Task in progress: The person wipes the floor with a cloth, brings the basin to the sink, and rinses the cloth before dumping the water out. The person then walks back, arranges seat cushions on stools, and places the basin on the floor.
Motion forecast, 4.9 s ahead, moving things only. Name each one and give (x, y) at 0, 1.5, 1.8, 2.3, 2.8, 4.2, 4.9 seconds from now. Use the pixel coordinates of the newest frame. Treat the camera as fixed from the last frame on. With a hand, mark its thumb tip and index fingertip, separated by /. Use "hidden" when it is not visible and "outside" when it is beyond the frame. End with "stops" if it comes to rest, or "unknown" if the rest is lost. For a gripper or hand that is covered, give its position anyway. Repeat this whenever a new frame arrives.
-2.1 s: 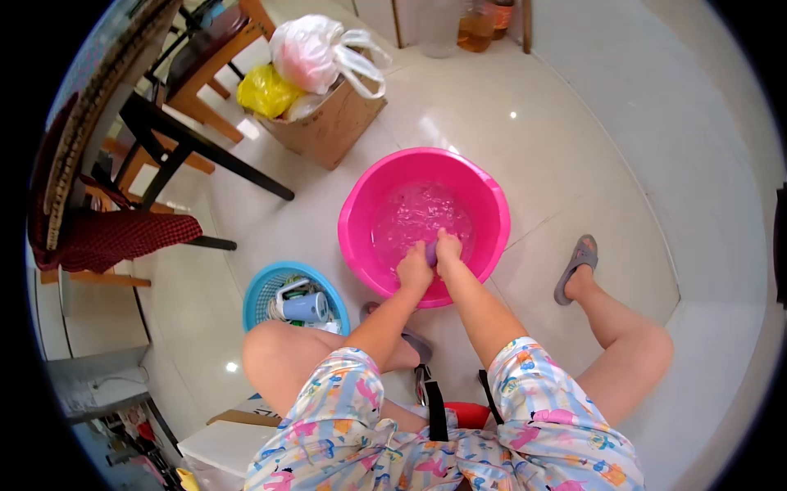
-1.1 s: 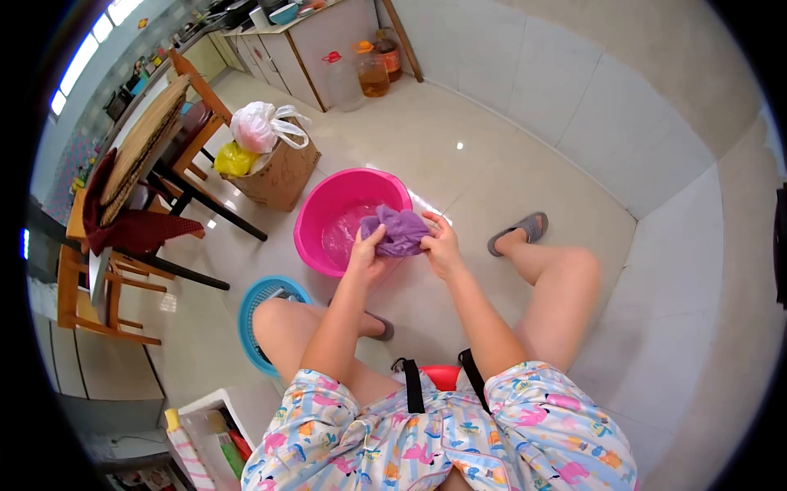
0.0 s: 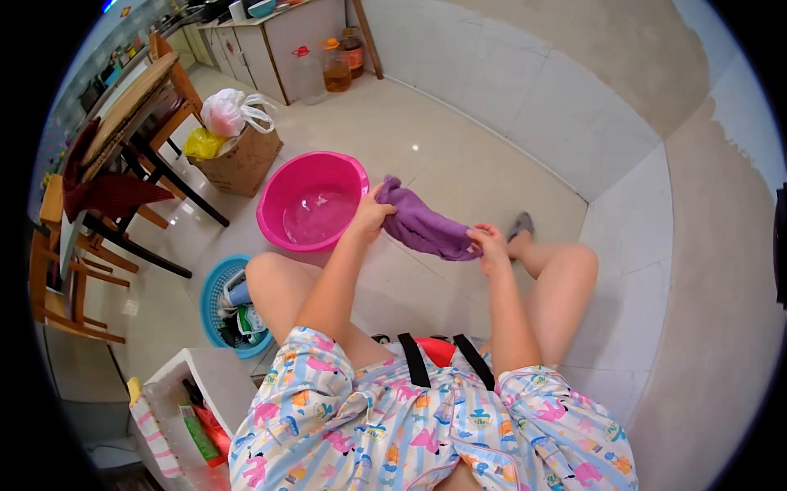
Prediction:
purple cloth: (425, 226) (435, 218) (451, 282) (362, 250) (453, 249) (456, 257) (386, 203)
left hand: (395, 211)/(393, 183) (379, 283)/(368, 272) (378, 286)/(367, 275) (376, 296)/(372, 292) (376, 283)/(373, 284) (394, 278)/(378, 254) (405, 286)/(381, 254)
right hand: (467, 232)/(474, 224) (432, 227)/(435, 214) (453, 296)/(452, 282) (355, 258)/(349, 256) (460, 258)/(456, 254) (462, 267)/(467, 268) (387, 218)/(381, 208)

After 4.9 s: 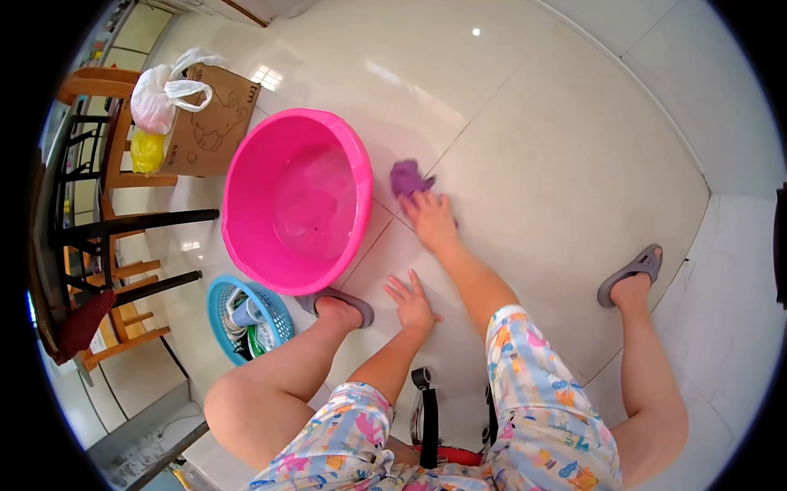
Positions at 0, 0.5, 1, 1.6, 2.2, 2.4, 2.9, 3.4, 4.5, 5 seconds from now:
purple cloth: (413, 184) (576, 281) (496, 224) (547, 257) (500, 152) (565, 182) (564, 295) (584, 279) (543, 322) (532, 318)
right hand: (416, 212)/(405, 194) (579, 271)/(586, 267) (472, 243)/(469, 221) (524, 264)/(539, 249) (472, 168)/(472, 145) (540, 181)/(552, 162) (551, 292)/(566, 279) (566, 273)/(586, 261) (540, 315)/(557, 304) (542, 323)/(554, 306)

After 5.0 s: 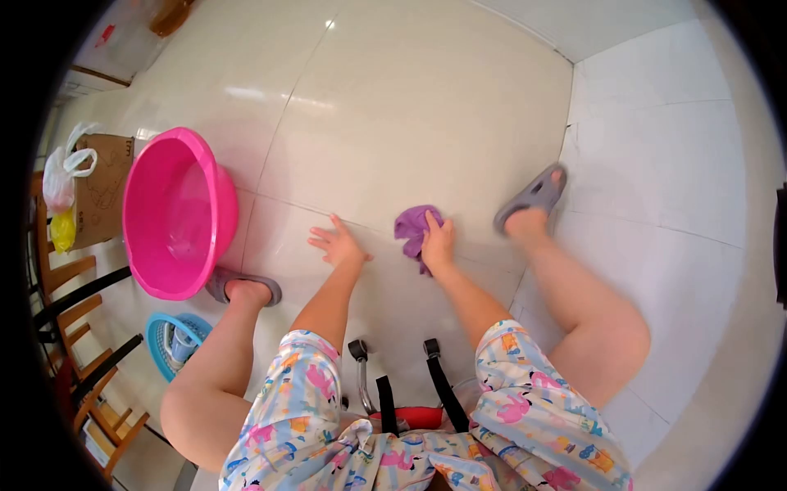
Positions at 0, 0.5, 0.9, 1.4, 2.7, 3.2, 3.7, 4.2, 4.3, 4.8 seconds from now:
purple cloth: (417, 231) (526, 189) (464, 190) (531, 144) (478, 193) (437, 226) (368, 221) (402, 278) (394, 290) (380, 305)
left hand: (369, 258)/(330, 216) (370, 256)/(331, 213) (371, 258)/(333, 214) (372, 257)/(333, 213) (369, 258)/(329, 214) (366, 256)/(329, 215) (352, 271)/(328, 255) (362, 318)/(345, 305) (363, 323)/(346, 310) (348, 310)/(362, 304)
right hand: (430, 231)/(433, 209) (529, 192)/(542, 181) (473, 195)/(481, 179) (522, 147)/(539, 141) (465, 204)/(485, 191) (437, 251)/(444, 223) (383, 238)/(376, 215) (412, 295)/(406, 275) (403, 303)/(400, 283) (396, 305)/(382, 305)

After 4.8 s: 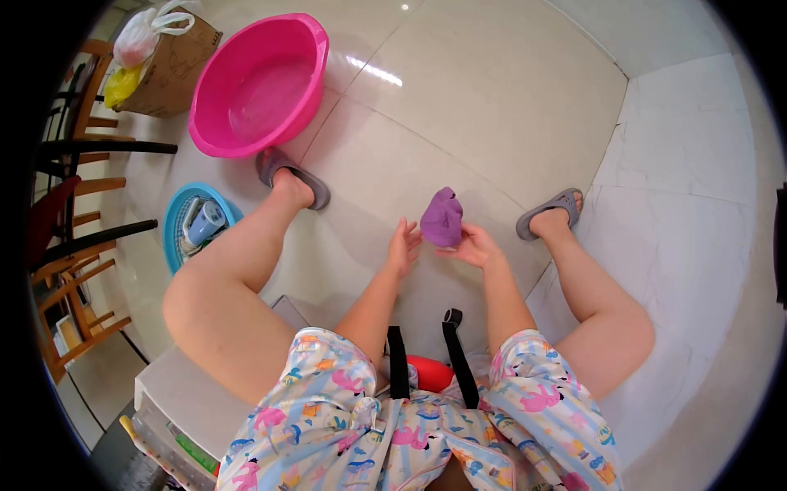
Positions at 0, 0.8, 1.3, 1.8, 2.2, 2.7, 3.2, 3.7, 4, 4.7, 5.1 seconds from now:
purple cloth: (441, 218) (450, 190) (456, 228) (331, 209) (433, 205) (439, 233) (375, 162) (400, 209) (420, 226) (506, 255) (431, 182)
left hand: (405, 220)/(416, 224) (431, 195)/(442, 191) (319, 197)/(322, 196) (270, 188)/(273, 185) (282, 189)/(285, 184) (305, 184)/(307, 181) (322, 186)/(320, 182) (375, 186)/(394, 183) (406, 211)/(420, 213) (387, 212)/(398, 215) (375, 210)/(381, 210)
right hand: (457, 221)/(443, 219) (457, 204)/(461, 178) (436, 231)/(458, 226) (334, 227)/(326, 218) (435, 220)/(425, 215) (424, 247)/(444, 226) (379, 169)/(382, 155) (417, 200)/(403, 202) (424, 217)/(428, 213) (491, 251)/(505, 252) (433, 197)/(436, 182)

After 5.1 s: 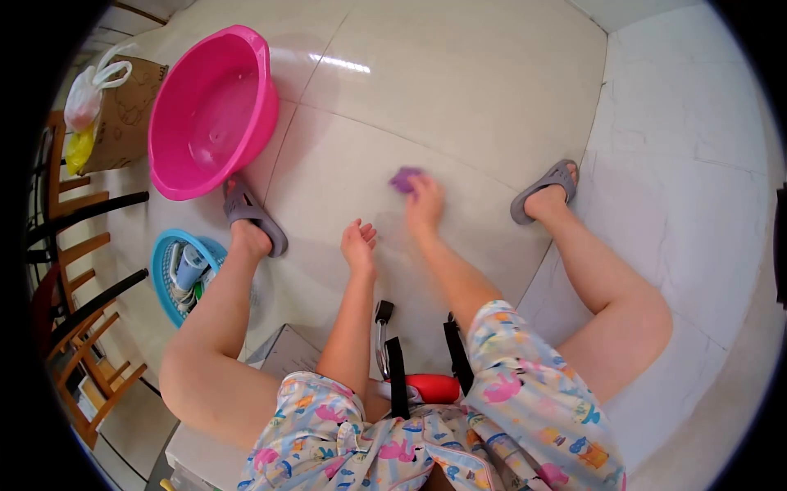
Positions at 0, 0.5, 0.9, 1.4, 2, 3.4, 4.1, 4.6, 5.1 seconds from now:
purple cloth: (407, 180) (402, 197) (522, 164) (433, 185) (351, 174) (443, 202) (420, 204) (415, 192) (412, 126)
left hand: (352, 223)/(360, 219) (356, 222)/(361, 219) (359, 220)/(360, 216) (347, 219)/(346, 214) (305, 225)/(306, 222) (338, 221)/(339, 217) (360, 230)/(354, 224) (360, 209)/(347, 202) (379, 222)/(342, 196)
right hand: (412, 196)/(412, 179) (404, 220)/(403, 200) (516, 167)/(531, 160) (434, 210)/(428, 184) (349, 194)/(357, 162) (439, 194)/(445, 190) (423, 221)/(431, 207) (423, 216)/(430, 206) (417, 138)/(426, 119)

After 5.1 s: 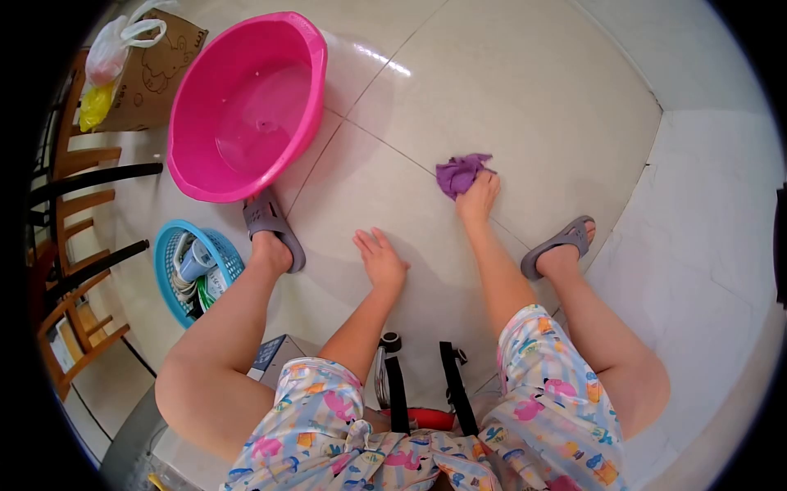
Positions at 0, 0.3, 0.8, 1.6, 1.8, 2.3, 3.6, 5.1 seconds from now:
purple cloth: (461, 174) (430, 170) (458, 228) (420, 218) (468, 178) (494, 198) (490, 229) (409, 263)
left hand: (406, 264)/(374, 230) (406, 264)/(373, 228) (404, 264)/(375, 230) (402, 261)/(372, 228) (403, 262)/(373, 228) (407, 261)/(373, 228) (404, 263)/(372, 228) (404, 246)/(420, 241)
right hand: (463, 188)/(477, 170) (437, 180)/(425, 159) (462, 236)/(467, 227) (420, 235)/(425, 213) (475, 193)/(479, 178) (478, 200)/(501, 194) (489, 219)/(500, 214) (409, 246)/(420, 226)

